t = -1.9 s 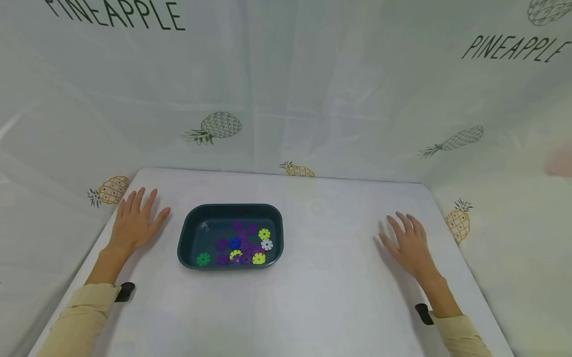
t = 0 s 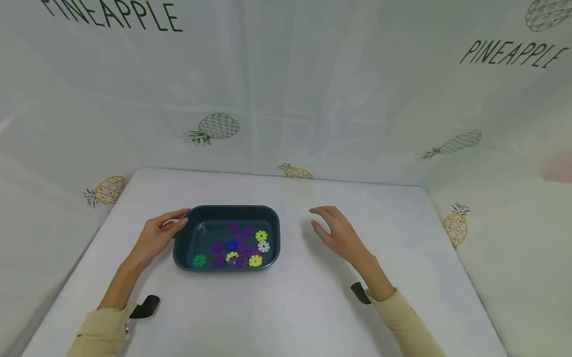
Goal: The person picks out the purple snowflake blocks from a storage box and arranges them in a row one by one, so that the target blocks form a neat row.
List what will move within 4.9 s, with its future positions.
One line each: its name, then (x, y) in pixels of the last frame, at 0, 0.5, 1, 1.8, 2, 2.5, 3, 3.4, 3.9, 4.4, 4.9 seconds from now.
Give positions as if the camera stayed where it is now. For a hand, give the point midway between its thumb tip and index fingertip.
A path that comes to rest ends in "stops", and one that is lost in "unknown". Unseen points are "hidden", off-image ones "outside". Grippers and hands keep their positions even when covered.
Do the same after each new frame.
purple snowflake block: (242, 247) (242, 247) (242, 247) (242, 247) (243, 246) (242, 244) (249, 226) (270, 209) (281, 205) (286, 210) (287, 211)
right hand: (314, 220) (282, 225) (255, 236) (241, 249) (242, 252) (241, 248) (250, 229) (272, 208) (283, 202) (288, 206) (289, 208)

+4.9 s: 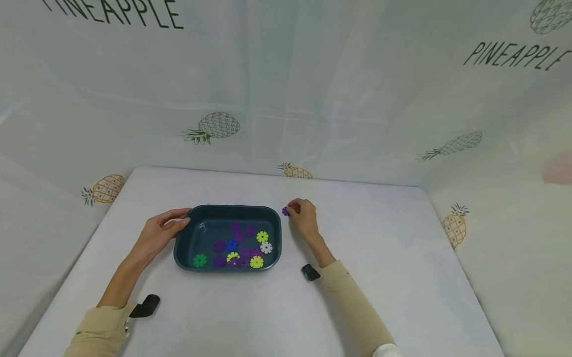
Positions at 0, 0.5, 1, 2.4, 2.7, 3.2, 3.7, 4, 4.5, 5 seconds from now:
purple snowflake block: (246, 254) (246, 254) (246, 254) (244, 252) (243, 251) (244, 240) (251, 230) (260, 220) (280, 209) (296, 207)
right hand: (289, 208) (284, 208) (268, 217) (241, 256) (241, 255) (244, 243) (252, 232) (261, 222) (282, 208) (299, 206)

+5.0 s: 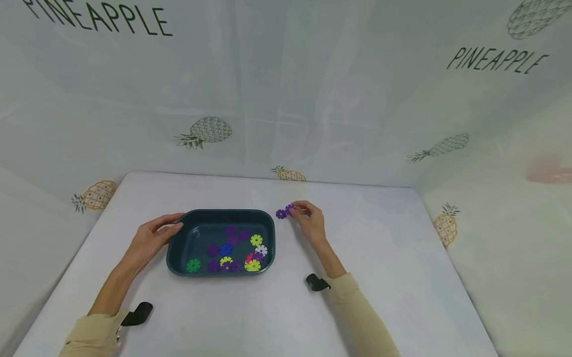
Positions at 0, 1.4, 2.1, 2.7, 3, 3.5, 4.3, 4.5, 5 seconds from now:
purple snowflake block: (257, 257) (257, 257) (257, 257) (257, 257) (257, 257) (255, 251) (251, 241) (254, 236) (266, 221)
right hand: (292, 209) (295, 212) (273, 219) (255, 238) (251, 249) (254, 259) (253, 249) (254, 243) (266, 225)

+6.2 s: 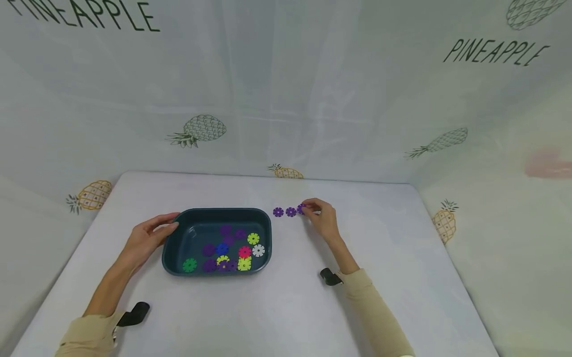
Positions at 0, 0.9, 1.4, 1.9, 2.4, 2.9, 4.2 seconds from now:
right hand: (304, 208) (307, 210) (306, 210) (297, 210) (276, 210) (252, 219) (233, 236)

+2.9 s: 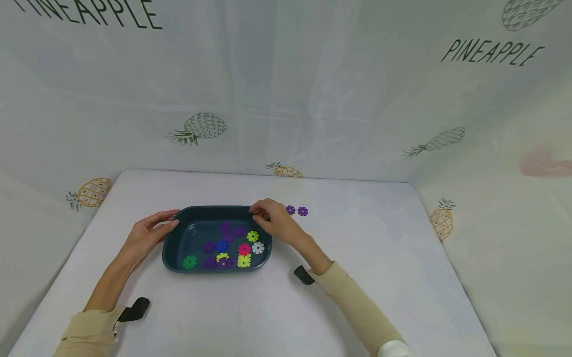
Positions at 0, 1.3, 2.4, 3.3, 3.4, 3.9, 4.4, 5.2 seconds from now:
purple snowflake block: (240, 232) (237, 231) (238, 229) (239, 220) (242, 217) (251, 215) (266, 211) (298, 208)
right hand: (252, 217) (233, 234) (236, 232) (234, 222) (238, 220) (250, 216) (268, 209) (301, 206)

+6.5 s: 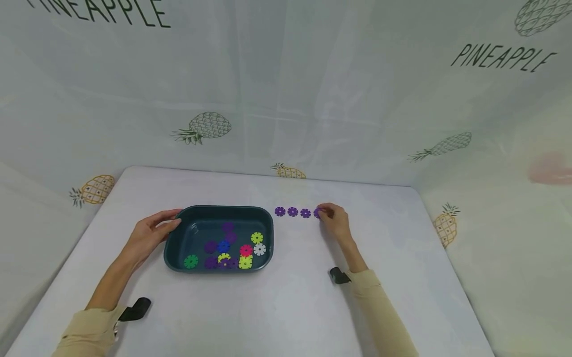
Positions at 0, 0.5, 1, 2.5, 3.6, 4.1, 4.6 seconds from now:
purple snowflake block: (233, 264) (233, 264) (233, 264) (233, 264) (231, 252) (234, 239) (254, 223)
right hand: (321, 211) (317, 209) (298, 209) (231, 249) (227, 254) (233, 241) (254, 226)

